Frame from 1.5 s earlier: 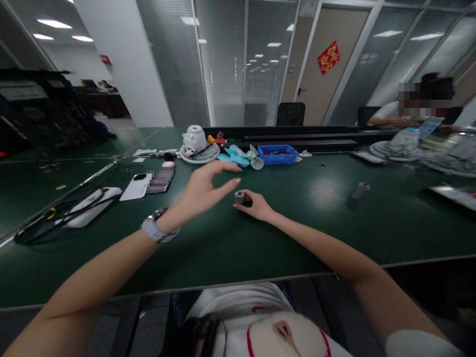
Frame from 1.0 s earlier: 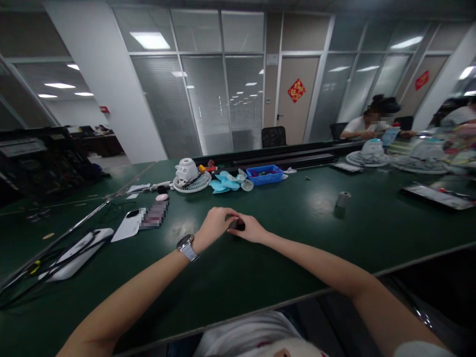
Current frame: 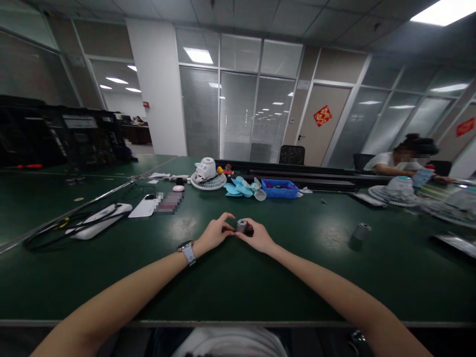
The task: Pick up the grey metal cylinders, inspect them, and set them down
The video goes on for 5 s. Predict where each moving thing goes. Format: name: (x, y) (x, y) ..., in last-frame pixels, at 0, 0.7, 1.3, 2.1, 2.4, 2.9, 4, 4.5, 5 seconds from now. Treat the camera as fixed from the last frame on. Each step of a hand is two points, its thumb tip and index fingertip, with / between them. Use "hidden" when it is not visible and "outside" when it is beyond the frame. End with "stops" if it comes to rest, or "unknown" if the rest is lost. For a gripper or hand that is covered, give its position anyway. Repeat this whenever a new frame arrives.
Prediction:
grey metal cylinder: (242, 227) (285, 206) (302, 209) (302, 209) (302, 209) (302, 209) (303, 210) (295, 205) (239, 227)
left hand: (235, 231)/(236, 219) (219, 209)/(217, 212) (217, 211)/(216, 214) (219, 212)/(217, 215) (219, 212)/(218, 215) (219, 213)/(218, 215) (219, 215)/(217, 214) (220, 214)/(209, 207) (237, 223)/(230, 206)
right hand: (238, 234)/(239, 222) (279, 210)/(282, 206) (293, 206)/(305, 197) (246, 219)/(245, 217) (304, 202)/(302, 201) (307, 203)/(306, 202) (299, 209)/(307, 208) (286, 205)/(292, 204) (234, 235)/(235, 225)

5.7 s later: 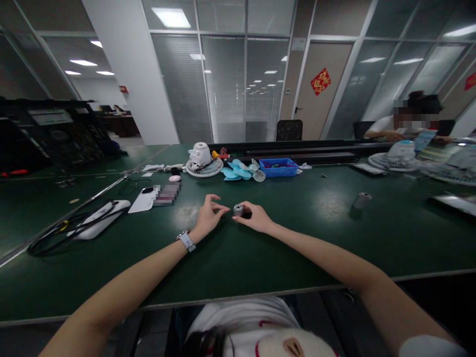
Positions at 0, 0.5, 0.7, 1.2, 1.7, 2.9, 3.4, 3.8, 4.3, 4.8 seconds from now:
grey metal cylinder: (238, 211) (251, 202) (289, 182) (305, 187) (303, 189) (303, 189) (303, 189) (305, 188) (254, 194) (241, 209)
left hand: (230, 206)/(220, 198) (233, 214)/(227, 205) (228, 208)/(222, 201) (215, 196)/(211, 200) (212, 196)/(210, 200) (215, 197)/(212, 200) (215, 197)/(212, 200) (215, 197)/(217, 209) (220, 201)/(222, 210) (241, 204)/(241, 202)
right hand: (234, 220)/(236, 209) (247, 206)/(249, 198) (283, 185)/(289, 182) (298, 185)/(311, 180) (233, 225)/(225, 220) (306, 180)/(302, 178) (304, 181)/(303, 178) (298, 187)/(307, 184) (250, 198)/(255, 191) (235, 217)/(238, 208)

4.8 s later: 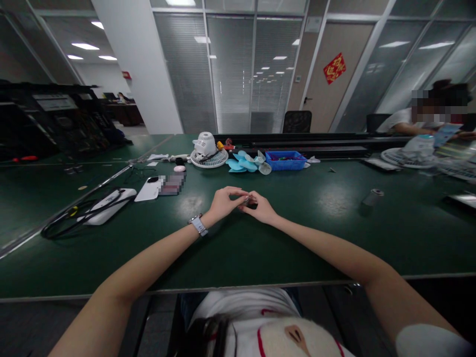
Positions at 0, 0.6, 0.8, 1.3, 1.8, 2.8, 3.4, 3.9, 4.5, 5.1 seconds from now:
grey metal cylinder: (246, 201) (243, 203) (243, 202) (313, 179) (313, 180) (313, 180) (313, 180) (315, 179) (315, 180) (267, 183)
left hand: (247, 197)/(247, 194) (237, 195)/(228, 190) (236, 206)/(231, 197) (224, 189)/(223, 191) (215, 186)/(214, 190) (223, 189)/(217, 190) stops
right hand: (240, 209)/(244, 201) (240, 210)/(244, 200) (239, 210)/(243, 200) (307, 178)/(316, 176) (265, 189)/(264, 182) (319, 174)/(320, 174) (317, 174)/(317, 174) (310, 177)/(318, 175) (308, 179)/(317, 177) (263, 185)/(267, 179)

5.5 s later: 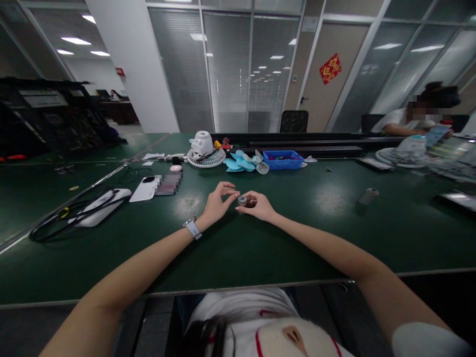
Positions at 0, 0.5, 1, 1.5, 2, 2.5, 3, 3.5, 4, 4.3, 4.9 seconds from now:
grey metal cylinder: (242, 202) (243, 202) (241, 203) (304, 176) (307, 178) (311, 180) stops
tiny dark metal screw: (232, 207) (232, 207) (232, 207) (232, 207) (232, 207) (276, 187) (313, 171) hidden hidden hidden hidden
left hand: (238, 195)/(234, 188) (239, 191)/(238, 189) (234, 208)/(233, 196) (206, 189)/(211, 191) stops
right hand: (238, 210)/(241, 200) (237, 210)/(242, 202) (237, 211)/(241, 202) (297, 175)/(304, 173) (290, 174)/(297, 166) (237, 211)/(227, 210) (319, 171)/(313, 168) (315, 174)/(309, 173) (317, 173)/(311, 174) (313, 174)/(312, 172) (307, 180)/(317, 173)

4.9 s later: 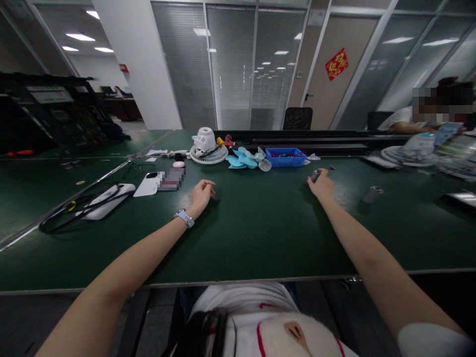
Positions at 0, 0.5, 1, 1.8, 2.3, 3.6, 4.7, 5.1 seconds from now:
grey metal cylinder: (315, 177) (292, 174) (249, 196) (248, 195) (320, 173) (323, 178) stops
left hand: (210, 187)/(214, 184) (211, 186)/(215, 184) (244, 193)/(247, 187) (236, 201)/(234, 192) (215, 183)/(214, 192) stops
right hand: (309, 178)/(320, 171) (285, 178)/(292, 172) (245, 204)/(246, 193) (244, 205)/(245, 194) (309, 173)/(317, 170) (299, 174)/(292, 170) (328, 173)/(321, 170) (321, 172)/(326, 165)

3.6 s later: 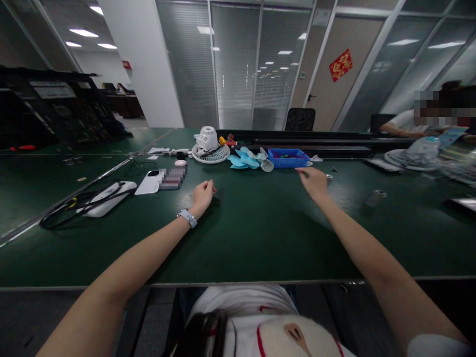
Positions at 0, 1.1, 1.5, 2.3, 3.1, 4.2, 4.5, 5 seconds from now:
grey metal cylinder: (328, 179) (328, 179) (328, 179) (327, 182) (253, 193) (250, 198) (283, 177) (320, 179)
left hand: (212, 181)/(215, 192) (213, 182)/(216, 192) (213, 182)/(216, 192) (213, 181)/(215, 192) (223, 181)/(222, 187) (238, 203)/(237, 188) (231, 189)/(230, 185) (217, 184)/(217, 186)
right hand: (301, 176)/(295, 172) (330, 176)/(323, 173) (324, 175)/(329, 168) (319, 180)/(329, 179) (247, 198)/(252, 190) (244, 205)/(248, 196) (277, 179)/(283, 175) (311, 177)/(327, 173)

